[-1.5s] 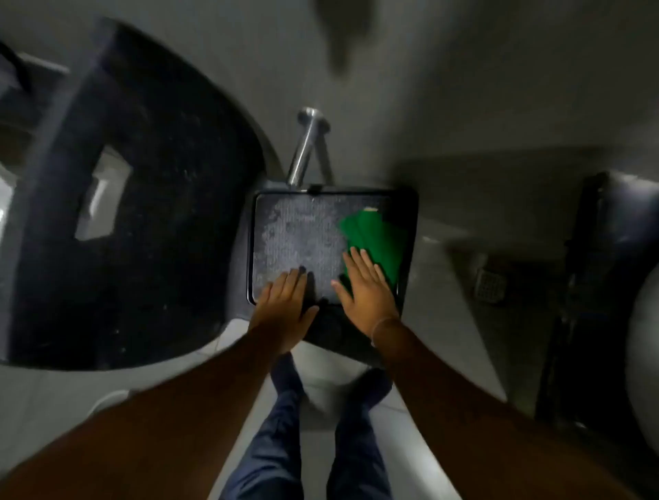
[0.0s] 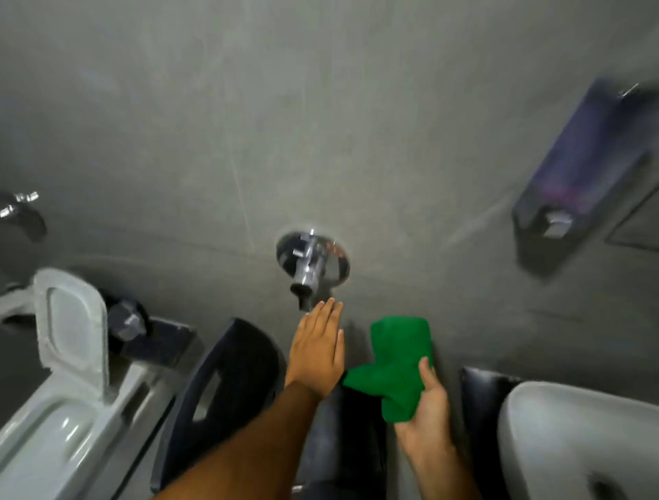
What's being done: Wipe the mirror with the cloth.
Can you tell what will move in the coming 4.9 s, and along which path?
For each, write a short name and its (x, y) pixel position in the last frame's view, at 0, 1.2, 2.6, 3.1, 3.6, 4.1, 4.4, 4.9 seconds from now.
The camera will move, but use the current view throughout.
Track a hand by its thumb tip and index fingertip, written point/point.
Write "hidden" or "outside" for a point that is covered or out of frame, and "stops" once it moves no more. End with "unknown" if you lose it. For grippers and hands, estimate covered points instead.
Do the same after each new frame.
green cloth: (396, 366) outside hidden hidden outside outside outside outside
left hand: (344, 325)/(341, 295) outside outside outside outside outside outside (454, 74)/outside
right hand: (428, 356)/(408, 337) (628, 208)/outside unknown

